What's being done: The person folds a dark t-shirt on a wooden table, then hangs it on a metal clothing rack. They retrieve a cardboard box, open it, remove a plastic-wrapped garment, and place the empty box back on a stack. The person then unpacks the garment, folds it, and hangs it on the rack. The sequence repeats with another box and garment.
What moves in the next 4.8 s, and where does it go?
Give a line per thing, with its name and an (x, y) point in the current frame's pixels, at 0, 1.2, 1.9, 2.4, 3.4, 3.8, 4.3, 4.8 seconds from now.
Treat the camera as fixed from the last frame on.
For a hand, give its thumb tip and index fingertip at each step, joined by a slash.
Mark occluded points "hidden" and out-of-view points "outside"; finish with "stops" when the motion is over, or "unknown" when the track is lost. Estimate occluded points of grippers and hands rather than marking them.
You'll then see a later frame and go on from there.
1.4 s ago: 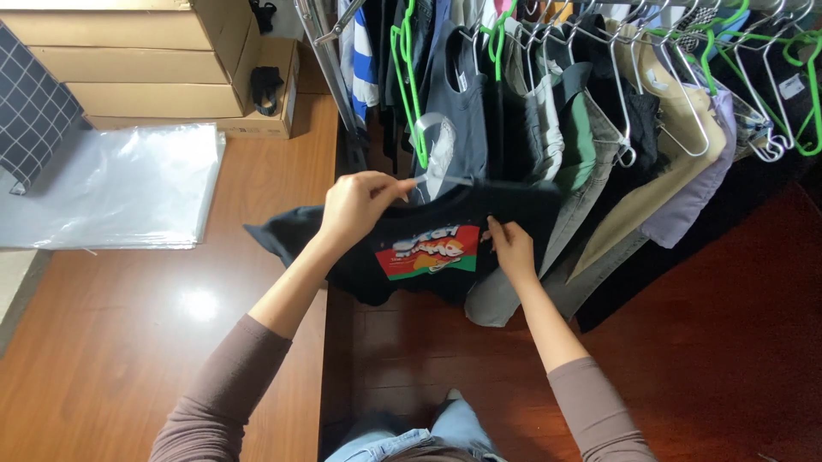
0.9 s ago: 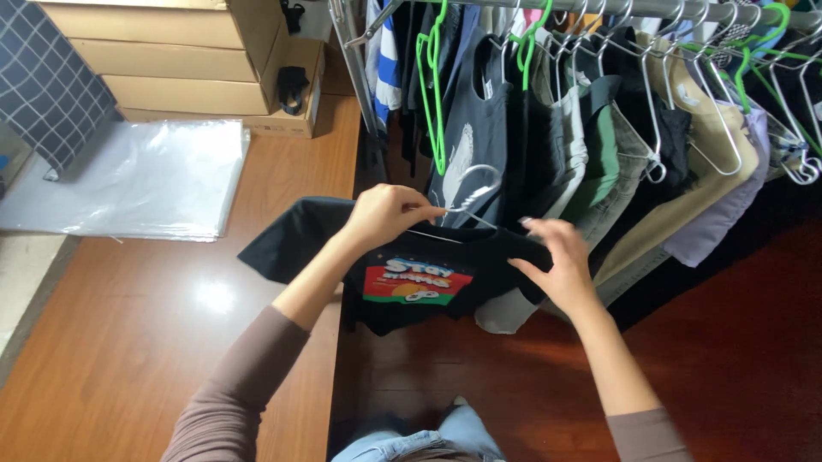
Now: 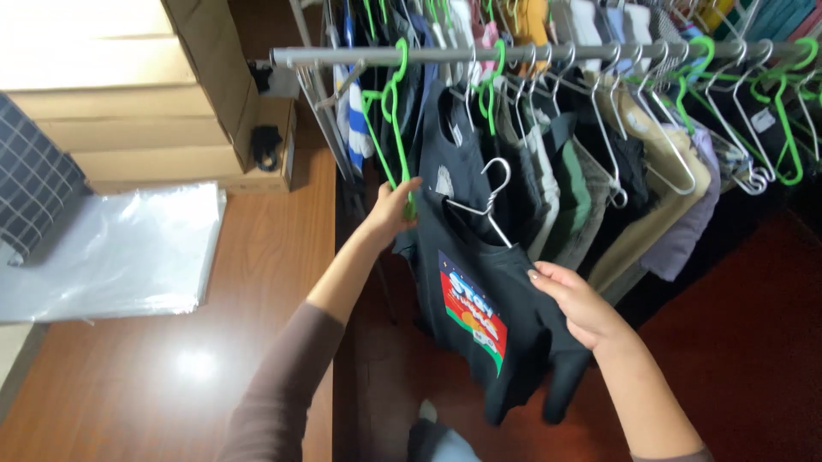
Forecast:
black printed t-shirt on a white hanger: (482, 308) (442, 182) (440, 198) (440, 198) hidden hidden hidden hidden
green plastic hanger: (390, 135) (394, 121) (394, 101) (397, 110) hidden hidden hidden hidden
left hand: (421, 177)/(397, 184) (399, 175)/(380, 169) (389, 169)/(400, 176) (398, 175)/(404, 188) outside outside outside outside
right hand: (532, 275)/(524, 270) (464, 149)/(467, 137) (464, 155)/(470, 128) (475, 183)/(480, 157) outside outside outside outside

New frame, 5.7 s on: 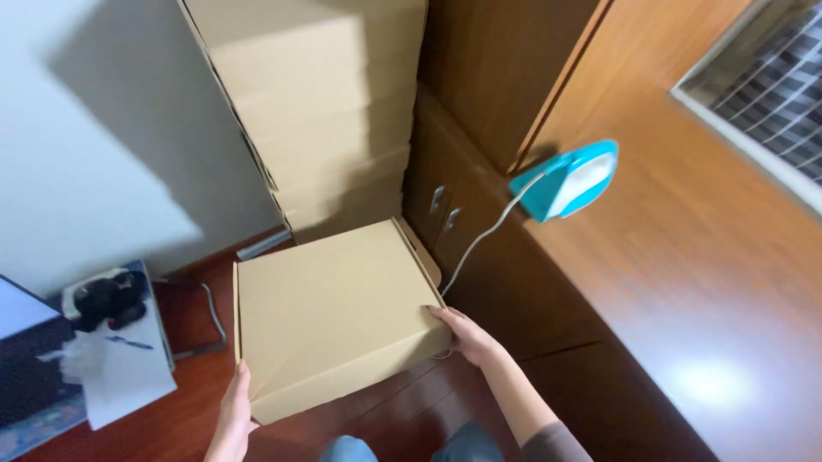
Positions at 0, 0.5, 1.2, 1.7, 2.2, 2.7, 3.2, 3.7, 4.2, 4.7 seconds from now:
brown cardboard box with hinged lid: (337, 314) (431, 262) outside outside outside outside outside outside outside outside
beige garment in clear plastic bag: hidden hidden hidden hidden hidden hidden outside outside (778, 265) outside
left hand: (242, 362)/(251, 365) (211, 328)/(233, 305) (744, 239)/(719, 209) (807, 255)/(807, 162) (797, 205)/outside (775, 189)/(789, 162) outside outside (723, 234)/(692, 215) (815, 215)/(796, 219)
right hand: (433, 308)/(425, 312) (641, 395)/(610, 352) outside outside outside outside outside outside (816, 324)/outside outside

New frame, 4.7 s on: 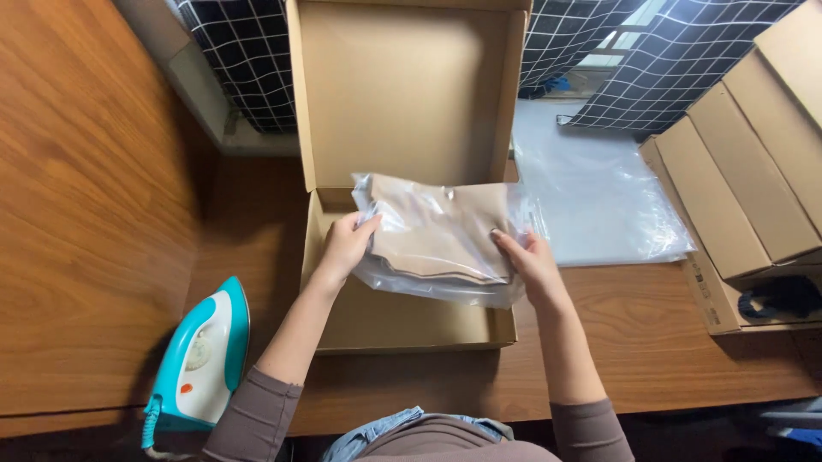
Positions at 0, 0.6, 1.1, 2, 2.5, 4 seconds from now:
brown cardboard box with hinged lid: (411, 199) (411, 199) (411, 199) (396, 186) (400, 186) (408, 225)
beige garment in clear plastic bag: (441, 236) (611, 313) (592, 317) stops
left hand: (378, 223)/(377, 224) (574, 264)/(564, 264) (535, 211)/(535, 191) (299, 90)/(302, 113) (303, 135)/(282, 101) (244, 235)/(257, 247)
right hand: (484, 231)/(491, 230) (657, 340)/(668, 342) (645, 282)/(690, 283) (484, 94)/(485, 89) (512, 137)/(533, 111) (558, 233)/(546, 212)

